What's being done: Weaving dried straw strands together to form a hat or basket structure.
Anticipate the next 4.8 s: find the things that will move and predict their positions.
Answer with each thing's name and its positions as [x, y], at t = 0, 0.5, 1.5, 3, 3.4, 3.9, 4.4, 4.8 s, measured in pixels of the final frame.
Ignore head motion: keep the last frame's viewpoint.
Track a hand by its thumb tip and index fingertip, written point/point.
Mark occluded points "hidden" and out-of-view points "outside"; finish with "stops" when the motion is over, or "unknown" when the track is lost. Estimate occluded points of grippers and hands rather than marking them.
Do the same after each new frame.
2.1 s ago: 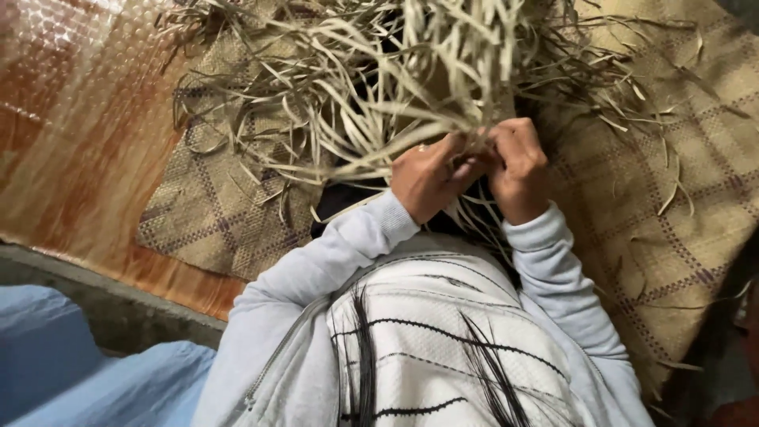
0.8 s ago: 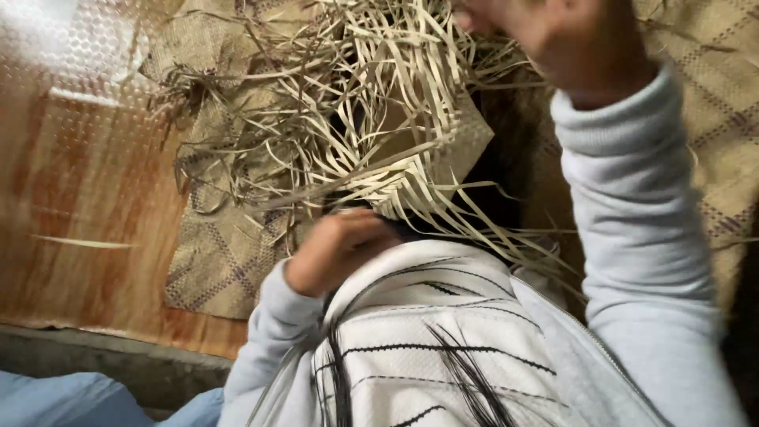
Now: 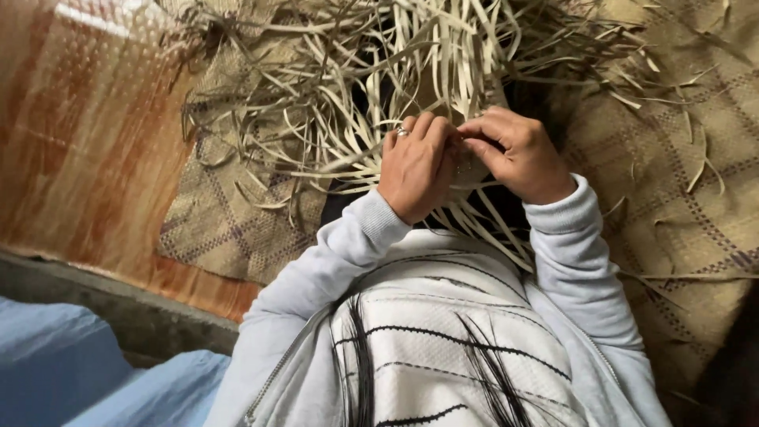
partly woven straw basket with loose strands: [445, 136] [439, 146] [459, 129] [472, 114] [467, 115] [460, 109] [466, 116] [462, 115]
left hand: [459, 151]/[452, 143] [320, 171]/[321, 168] [463, 159]/[457, 105] [471, 120]/[461, 94] [469, 148]/[457, 110] [465, 138]/[447, 136] [506, 145]/[477, 158] [500, 137]/[470, 143]
right hand: [464, 141]/[458, 135] [467, 145]/[467, 146] [468, 212]/[483, 186] [635, 290]/[617, 283] [702, 342]/[699, 328] [505, 133]/[491, 146] [490, 161]/[488, 150] [496, 154]/[498, 152]

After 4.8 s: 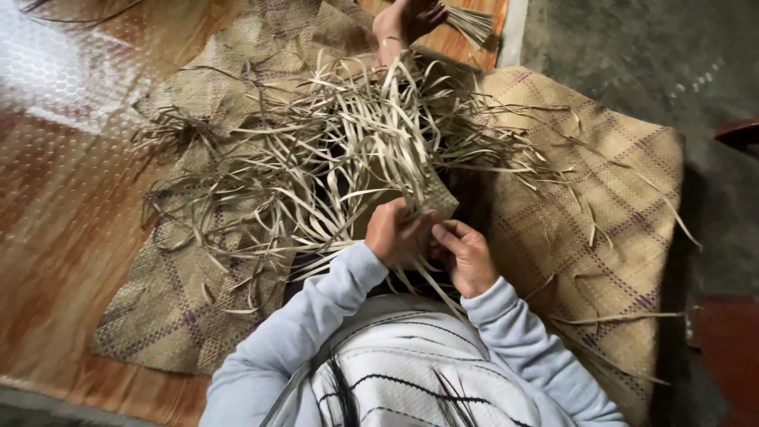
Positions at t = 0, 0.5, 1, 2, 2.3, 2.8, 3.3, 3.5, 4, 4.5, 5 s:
partly woven straw basket with loose strands: [406, 202] [406, 215] [394, 216] [399, 207] [401, 212] [403, 210] [404, 212] [404, 211] [388, 213] stops
left hand: [435, 217]/[413, 223] [427, 225]/[409, 230] [402, 222]/[403, 219] [404, 214]/[397, 231] [418, 222]/[407, 233] [412, 219]/[412, 217] [395, 220]/[389, 221] [382, 226]/[381, 221] [370, 228]/[373, 232] [377, 231]/[381, 232] [372, 231]/[379, 236]
right hand: [433, 231]/[434, 230] [433, 252]/[436, 254] [558, 325]/[555, 326] [429, 231]/[420, 266] [410, 251]/[416, 251] [518, 309]/[506, 292] [570, 293]/[570, 251] [476, 226]/[487, 206] [386, 249]/[381, 217] [385, 225]/[386, 222] [384, 239]/[389, 238]

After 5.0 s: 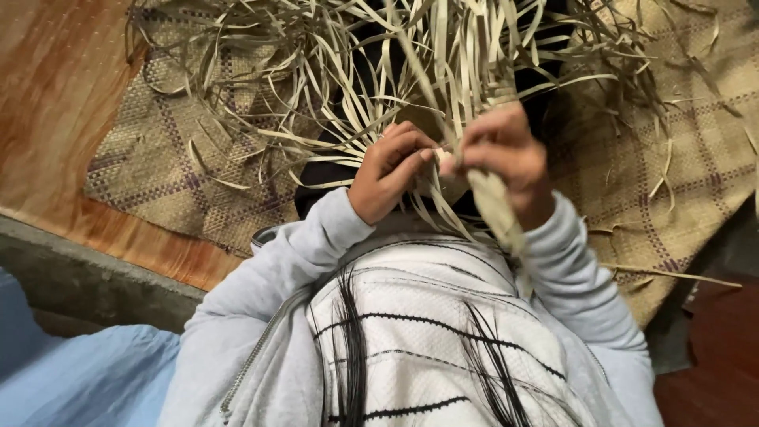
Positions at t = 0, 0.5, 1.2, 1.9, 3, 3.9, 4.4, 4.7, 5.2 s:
partly woven straw basket with loose strands: [451, 128] [457, 134] [454, 129] [465, 129] [451, 149] [450, 146] [441, 148] stops
left hand: [427, 149]/[434, 156] [433, 152]/[438, 161] [444, 155]/[449, 146] [449, 156]/[452, 163] [429, 155]/[436, 146] [402, 158]/[411, 161] [413, 146]/[418, 139] [415, 136]/[422, 140] [433, 171]/[439, 159]
right hand: [442, 166]/[448, 163] [447, 162]/[441, 157] [454, 135]/[458, 115] [447, 201]/[442, 190] [450, 124]/[455, 123] [444, 109]/[452, 108] [442, 127]/[460, 127] [446, 143]/[456, 137] [432, 125]/[435, 111]

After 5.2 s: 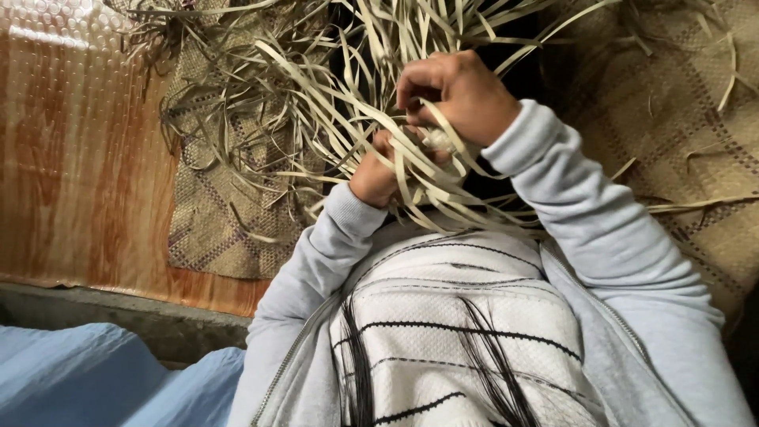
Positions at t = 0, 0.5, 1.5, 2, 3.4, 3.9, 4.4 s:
partly woven straw basket with loose strands: [427, 136] [437, 133] [428, 129] [429, 125] [430, 91] [428, 94] [432, 109]
left hand: [429, 157]/[434, 142] [431, 131]/[438, 126] [436, 139]/[442, 133] [410, 109]/[421, 109] [437, 99]/[448, 93] [427, 78]/[422, 105] [434, 95]/[433, 116]
right hand: [408, 115]/[402, 103] [430, 92]/[439, 95] [391, 91]/[401, 88] [399, 60]/[398, 59] [375, 133]/[374, 49] unknown

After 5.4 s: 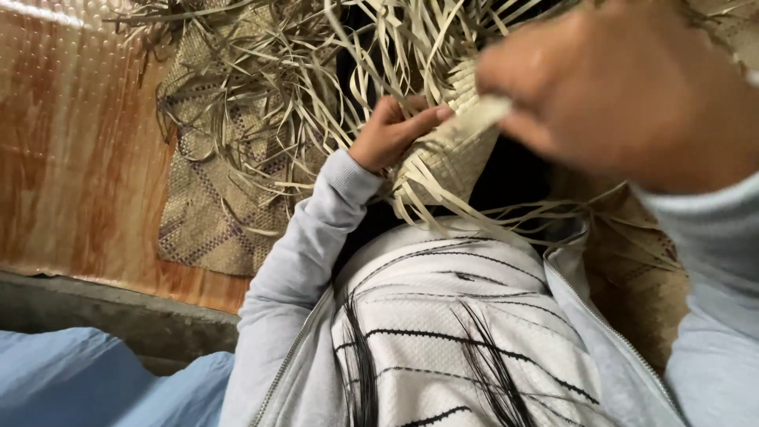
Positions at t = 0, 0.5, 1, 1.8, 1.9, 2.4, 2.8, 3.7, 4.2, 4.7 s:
partly woven straw basket with loose strands: [448, 136] [429, 116] [432, 112] [447, 100] [445, 96] [443, 110] [442, 109] [460, 128] [455, 111] [439, 121]
left hand: [439, 116]/[447, 123] [392, 23]/[401, 33] outside [442, 78]/[448, 89] [441, 80]/[439, 96] [472, 111]/[440, 93] [468, 105]/[439, 78] [398, 257]/[394, 257] [454, 94]/[448, 89] [409, 129]/[405, 136]
right hand: [509, 85]/[518, 87] [459, 210]/[466, 217] [474, 218]/[489, 200] [718, 221]/[710, 146] [578, 163]/[601, 188] [478, 108]/[474, 96] [466, 90]/[457, 89] [493, 100]/[478, 71] [491, 86]/[476, 77] [442, 109]/[449, 105]

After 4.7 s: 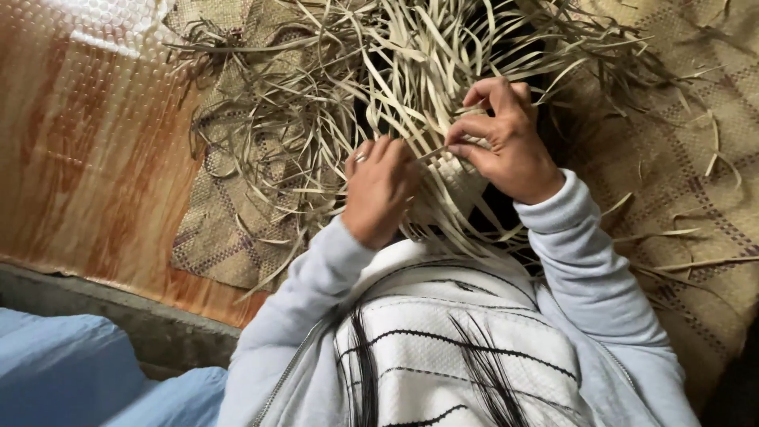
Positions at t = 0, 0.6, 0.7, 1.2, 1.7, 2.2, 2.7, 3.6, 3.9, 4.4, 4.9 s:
partly woven straw basket with loose strands: [441, 157] [441, 156] [436, 156] [444, 128] [503, 63] [439, 98] [443, 111] [473, 114] [437, 111] [437, 112] [445, 118]
left hand: [415, 162]/[411, 168] [336, 159]/[331, 144] [400, 139]/[403, 144] [455, 109]/[448, 112] [516, 130]/[519, 121] [432, 148]/[417, 154] [427, 155]/[423, 151] [450, 154]/[448, 158] [423, 152]/[425, 148] [421, 153]/[421, 161] [427, 158]/[436, 156]
right hand: [444, 147]/[450, 144] [479, 129]/[454, 109] [479, 128]/[468, 101] [482, 126]/[496, 79] [516, 114]/[495, 127] [464, 191]/[469, 151] [463, 183]/[451, 174] [635, 202]/[616, 196] outside [437, 160]/[429, 150] [445, 164]/[455, 160]

